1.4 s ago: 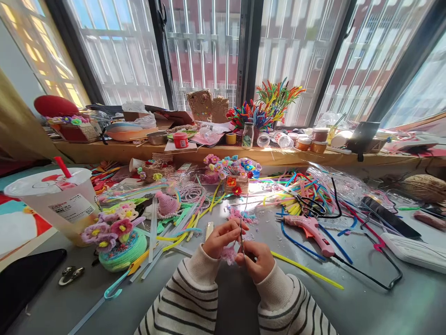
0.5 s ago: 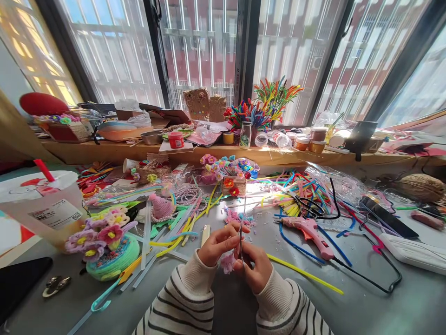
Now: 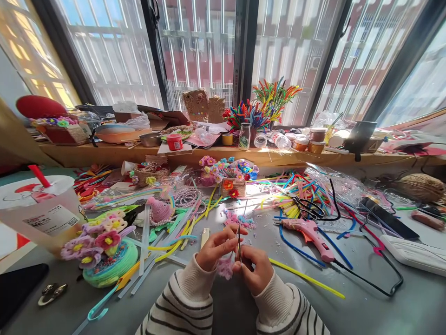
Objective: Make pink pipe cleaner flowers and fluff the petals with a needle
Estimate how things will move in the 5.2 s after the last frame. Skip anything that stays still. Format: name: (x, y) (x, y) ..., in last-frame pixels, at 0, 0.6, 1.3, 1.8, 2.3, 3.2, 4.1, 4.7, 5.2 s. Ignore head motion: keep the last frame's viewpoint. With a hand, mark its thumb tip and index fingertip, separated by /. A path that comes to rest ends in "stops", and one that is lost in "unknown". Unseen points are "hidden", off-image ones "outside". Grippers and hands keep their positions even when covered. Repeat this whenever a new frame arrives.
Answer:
pink pipe cleaner flower: (225, 266) (226, 268) (225, 269) (226, 270) (226, 269) (228, 232) (233, 246) stops
small metal scissors: (240, 250) (245, 248) (252, 245) (253, 245) (252, 243) (252, 242) (242, 249) stops
left hand: (237, 244)/(236, 254) (237, 244)/(236, 255) (237, 246)/(237, 258) (239, 247)/(238, 259) (239, 246)/(237, 257) (230, 227)/(229, 223) (237, 235)/(236, 236) (237, 238)/(237, 246) (238, 237)/(237, 247)
right hand: (232, 264)/(243, 272) (238, 261)/(245, 273) (245, 250)/(251, 272) (245, 248)/(250, 272) (245, 247)/(249, 271) (243, 243)/(242, 251) (237, 254)/(236, 269) (233, 257)/(240, 274) (233, 255)/(241, 275)

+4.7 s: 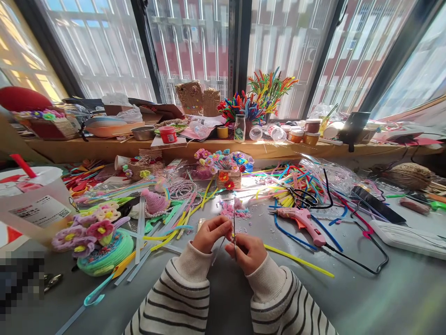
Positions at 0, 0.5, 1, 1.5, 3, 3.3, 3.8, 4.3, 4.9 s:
right hand: (226, 242)/(235, 259) (227, 241)/(235, 260) (224, 247)/(237, 262) (226, 247)/(237, 266) (230, 253)/(234, 269) (227, 246)/(238, 268) (226, 251)/(234, 264) (227, 246)/(236, 266) (231, 239)/(235, 260)

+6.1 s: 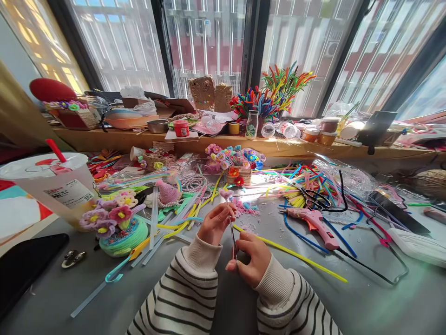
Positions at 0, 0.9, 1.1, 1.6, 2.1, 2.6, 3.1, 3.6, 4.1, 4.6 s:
pink pipe cleaner flower: (229, 220) (221, 213) (221, 227) (228, 231) (226, 236) (229, 244) (230, 242) (229, 249) (230, 246) (224, 256)
small metal scissors: (234, 245) (250, 230) (252, 229) (254, 229) (248, 233) (246, 236) (248, 232) (246, 235) (248, 231) (251, 232)
left hand: (230, 209)/(231, 217) (222, 204)/(223, 202) (231, 210)/(231, 204) (237, 212)/(234, 201) (239, 214)/(237, 218) (245, 221)/(242, 228) (243, 218)/(241, 224) (245, 223)/(242, 228) (242, 219)/(239, 227) (245, 226)/(240, 234)
right hand: (225, 264)/(236, 262) (240, 235)/(243, 254) (242, 232)/(243, 252) (244, 231)/(246, 245) (242, 240)/(239, 248) (237, 243)/(244, 255) (239, 239)/(243, 258) (238, 242)/(239, 250) (240, 238)/(244, 257) (251, 243)/(243, 258)

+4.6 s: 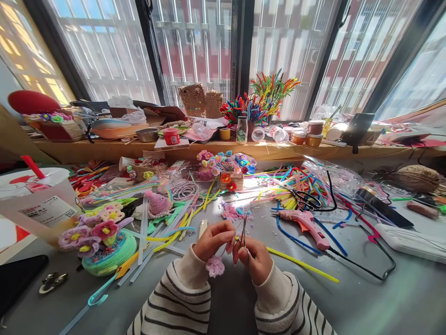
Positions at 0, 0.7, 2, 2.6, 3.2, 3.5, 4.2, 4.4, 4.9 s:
pink pipe cleaner flower: (215, 266) (219, 258) (222, 255) (224, 255) (223, 257) stops
small metal scissors: (242, 239) (238, 242) stops
right hand: (241, 250)/(235, 266) (233, 253)/(235, 271) (230, 250)/(235, 268) (232, 252)/(233, 267) (231, 260)/(233, 268) (228, 254)/(238, 273) (229, 253)/(240, 272) stops

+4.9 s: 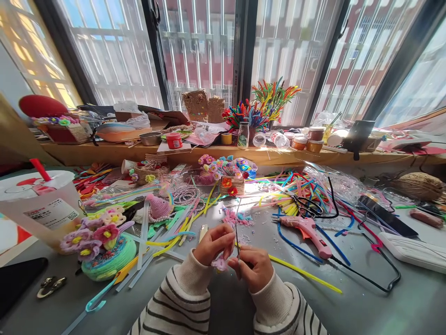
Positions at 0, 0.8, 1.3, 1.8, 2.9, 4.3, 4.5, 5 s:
pink pipe cleaner flower: (220, 263) (224, 263) (223, 266) (223, 272) (220, 266) (221, 262) (220, 260) (221, 264)
small metal scissors: (238, 249) (239, 249) (245, 248) (247, 248) (244, 247) (249, 242) stops
left hand: (235, 234)/(229, 242) (237, 239)/(233, 245) (236, 240)/(232, 247) (239, 248)/(234, 254) (237, 242)/(229, 247) (239, 243)/(231, 246) (237, 238)/(229, 243) (240, 241)/(232, 246)
right hand: (229, 257)/(242, 281) (234, 260)/(233, 275) (241, 262)/(236, 273) (239, 255)/(242, 276) (238, 258)/(235, 268) (243, 247)/(246, 271) (243, 252)/(240, 266) (238, 250)/(244, 275)

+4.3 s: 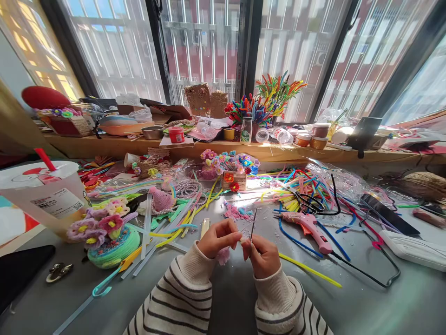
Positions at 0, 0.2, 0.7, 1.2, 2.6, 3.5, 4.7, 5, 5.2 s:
pink pipe cleaner flower: (223, 254) (222, 252) (223, 256) (224, 229) (230, 153) (222, 160) stops
small metal scissors: (251, 235) (251, 237) (249, 238) (263, 233) (245, 236) (241, 237) stops
left hand: (241, 236)/(233, 239) (239, 231)/(231, 236) (242, 234)/(234, 239) (224, 213)/(225, 214) (229, 162)/(235, 154) (227, 173)/(232, 166) (231, 176)/(236, 166) stops
right hand: (244, 240)/(247, 263) (245, 245)/(241, 258) (240, 243)/(245, 267) (252, 230)/(248, 237) (235, 237)/(233, 249) (232, 240)/(231, 254) (231, 242)/(228, 256) stops

